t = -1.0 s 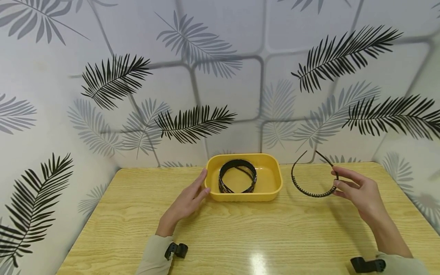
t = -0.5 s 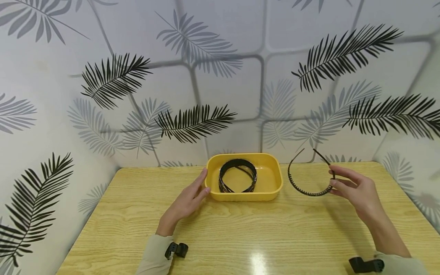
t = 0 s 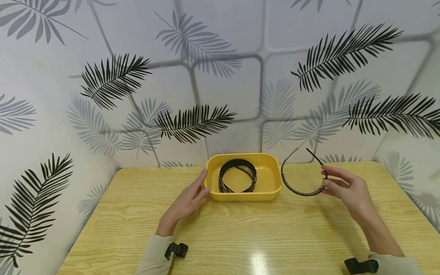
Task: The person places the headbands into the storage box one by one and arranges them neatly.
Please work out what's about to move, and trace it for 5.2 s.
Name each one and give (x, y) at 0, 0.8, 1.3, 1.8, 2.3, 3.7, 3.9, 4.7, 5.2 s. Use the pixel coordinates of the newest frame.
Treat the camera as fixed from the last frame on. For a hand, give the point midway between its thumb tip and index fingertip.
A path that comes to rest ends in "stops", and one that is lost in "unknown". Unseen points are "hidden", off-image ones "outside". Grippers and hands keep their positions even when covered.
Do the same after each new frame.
black toothed headband: (305, 175) (290, 176) (278, 170) (267, 166) (253, 164) (238, 171) stops
right hand: (314, 171) (301, 173) (290, 166) (279, 162) (267, 160) (251, 163) (252, 162) (251, 163) (251, 166)

